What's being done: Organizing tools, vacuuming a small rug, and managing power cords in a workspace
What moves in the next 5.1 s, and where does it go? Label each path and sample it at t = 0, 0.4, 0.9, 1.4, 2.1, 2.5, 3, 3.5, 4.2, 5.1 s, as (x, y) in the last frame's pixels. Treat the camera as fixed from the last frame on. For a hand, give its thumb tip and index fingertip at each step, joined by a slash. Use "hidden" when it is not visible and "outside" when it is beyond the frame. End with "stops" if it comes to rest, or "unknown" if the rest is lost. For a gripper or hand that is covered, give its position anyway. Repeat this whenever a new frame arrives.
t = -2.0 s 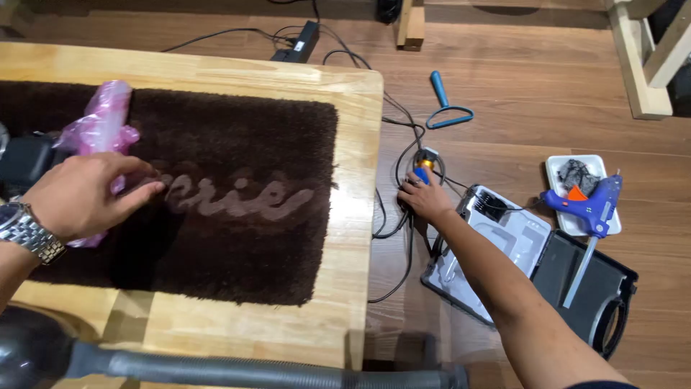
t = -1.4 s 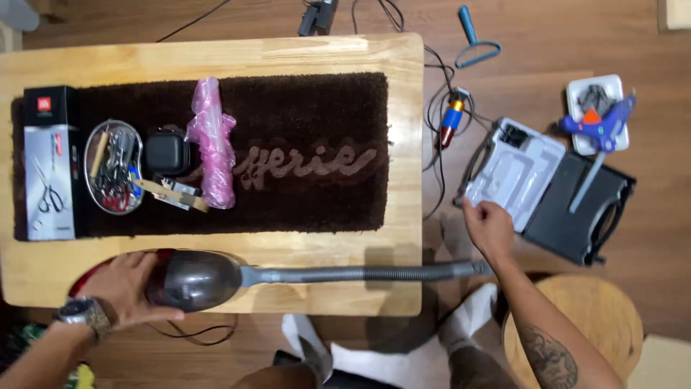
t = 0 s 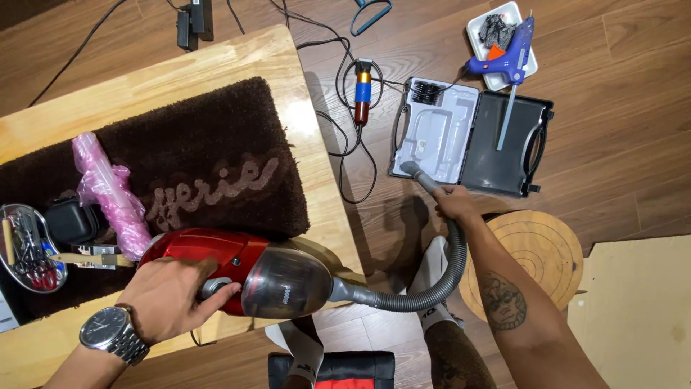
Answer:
red handheld vacuum with gray hose: (254, 276) (237, 271) (226, 268) (232, 264) (248, 259) (232, 245) (280, 203) (291, 237) (296, 239) (263, 208)
crumpled gray fabric scrap: hidden hidden hidden hidden (449, 328) (449, 328) (449, 328) (444, 333) (520, 353) (404, 296)
left hand: (232, 287)/(201, 287) (222, 277)/(192, 275) (212, 284)/(175, 288) (206, 274)/(170, 280) (242, 288)/(211, 275) (227, 292)/(222, 262) (296, 274)/(270, 258) (323, 305)/(307, 284) (354, 327)/(316, 299) (423, 306)/(414, 299)
right hand: (437, 190)/(434, 199) (436, 236)/(433, 252) (411, 263)/(417, 269) (408, 236)/(408, 238) (391, 309)/(393, 307) (433, 336)/(424, 327) outside/(577, 358) (441, 329)/(468, 337) (563, 382)/(557, 364) (415, 306)/(417, 297)

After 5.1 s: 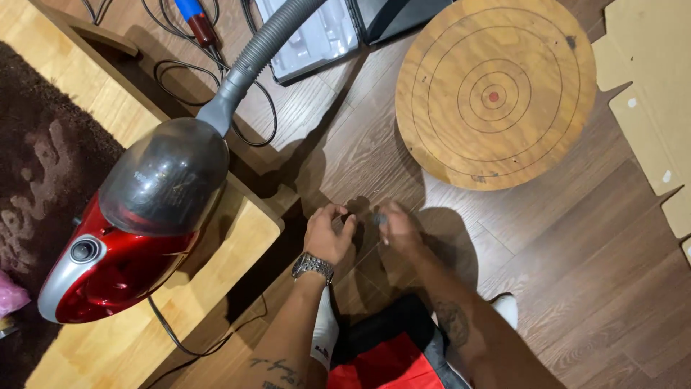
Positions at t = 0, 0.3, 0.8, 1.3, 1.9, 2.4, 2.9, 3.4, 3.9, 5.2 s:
crumpled gray fabric scrap: (380, 219) (376, 202) (456, 187) hidden outside outside outside outside hidden hidden
left hand: (354, 218)/(344, 216) (358, 209)/(350, 208) (384, 217)/(377, 218) unknown
right hand: (382, 224)/(380, 213) (380, 208)/(376, 197) (450, 169)/(452, 166) unknown

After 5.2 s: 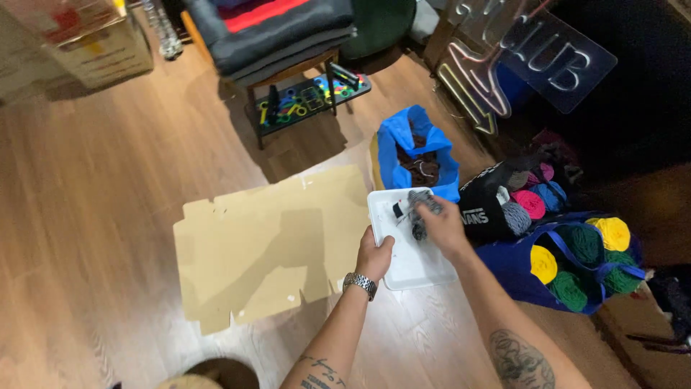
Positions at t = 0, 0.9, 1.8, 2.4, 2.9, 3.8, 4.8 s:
white foam tray: (412, 239) (383, 201) (396, 193) (392, 182) (385, 190) (390, 188) (390, 196)
crumpled gray fabric scrap: (423, 212) hidden hidden (398, 221) (398, 221) (398, 221) hidden
left hand: (391, 241)/(388, 232) (368, 205)/(364, 197) (390, 193)/(381, 185) (386, 200)/(381, 184) (386, 200)/(394, 185) (391, 199)/(400, 185) (382, 195)/(376, 183)
right hand: (413, 207)/(420, 201) (388, 183)/(389, 170) (395, 181)/(396, 168) (398, 186)/(394, 179) (417, 189)/(408, 172) (414, 191)/(412, 172) (400, 187)/(402, 181)

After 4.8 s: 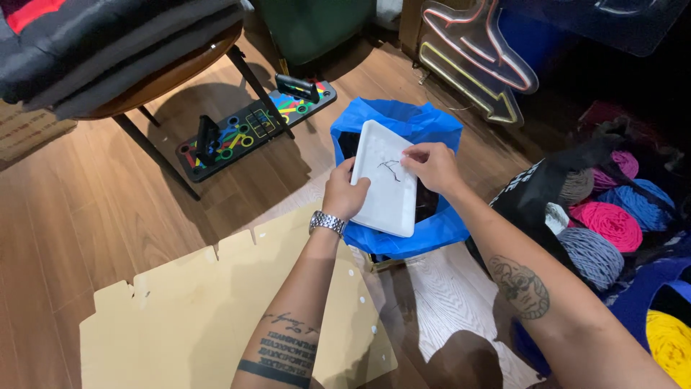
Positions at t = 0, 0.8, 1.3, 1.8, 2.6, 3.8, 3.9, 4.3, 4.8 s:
right hand: (404, 163)/(406, 153) (405, 162)/(403, 155) (400, 159)/(402, 155) (395, 148)/(398, 150) (412, 147)/(411, 144) (384, 160)/(385, 159) (383, 162)/(383, 163) (382, 166)/(379, 159) (400, 159)/(399, 156)

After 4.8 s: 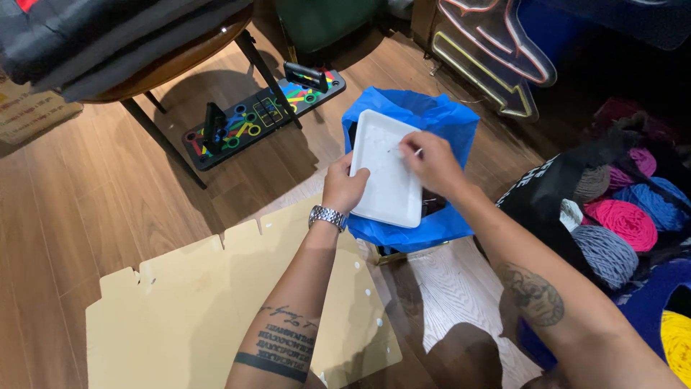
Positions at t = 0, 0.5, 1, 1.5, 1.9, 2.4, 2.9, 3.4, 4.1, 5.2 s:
white foam tray: (387, 169) (388, 169) (377, 171) (379, 168) (380, 169) (383, 167) (385, 169) (372, 178) (365, 179) (374, 168)
left hand: (367, 170)/(357, 152) (369, 172)/(360, 153) (355, 170)/(348, 156) (358, 169)/(353, 157) (360, 170)/(353, 153) (366, 167)/(363, 147) (366, 171)/(362, 151) (352, 178)/(347, 164) (346, 178)/(338, 164) (351, 170)/(353, 146)
right hand: (404, 150)/(403, 147) (377, 172)/(379, 170) (423, 154)/(427, 148) (384, 177)/(379, 171) (385, 170)/(388, 166) (379, 168)/(382, 167) (385, 172)/(384, 166) (420, 163)/(420, 156) (430, 159)/(432, 160) (398, 161)/(399, 147)

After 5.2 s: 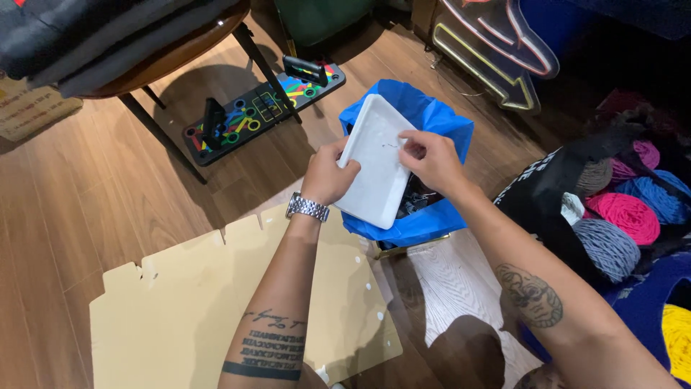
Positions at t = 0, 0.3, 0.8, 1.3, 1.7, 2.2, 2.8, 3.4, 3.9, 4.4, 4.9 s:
white foam tray: (376, 161) (377, 160) (371, 156) (372, 153) (371, 150) (372, 158) (372, 153) (370, 151) (369, 150) stops
left hand: (353, 164)/(355, 139) (355, 162)/(357, 137) (348, 158)/(349, 142) (349, 159)/(346, 131) (350, 159)/(349, 127) (351, 164)/(351, 132) (350, 157)/(347, 130) (349, 160)/(346, 128) (347, 157)/(343, 128) (343, 153)/(337, 126) (349, 154)/(347, 123)
right hand: (400, 155)/(401, 140) (399, 156)/(395, 149) (408, 159)/(413, 155) (396, 156)/(397, 148) (391, 146)/(394, 142) (392, 154)/(396, 150) (388, 154)/(393, 152) (389, 147)/(395, 135) (384, 154)/(385, 151) (405, 165)/(401, 158) (383, 163)/(386, 157)

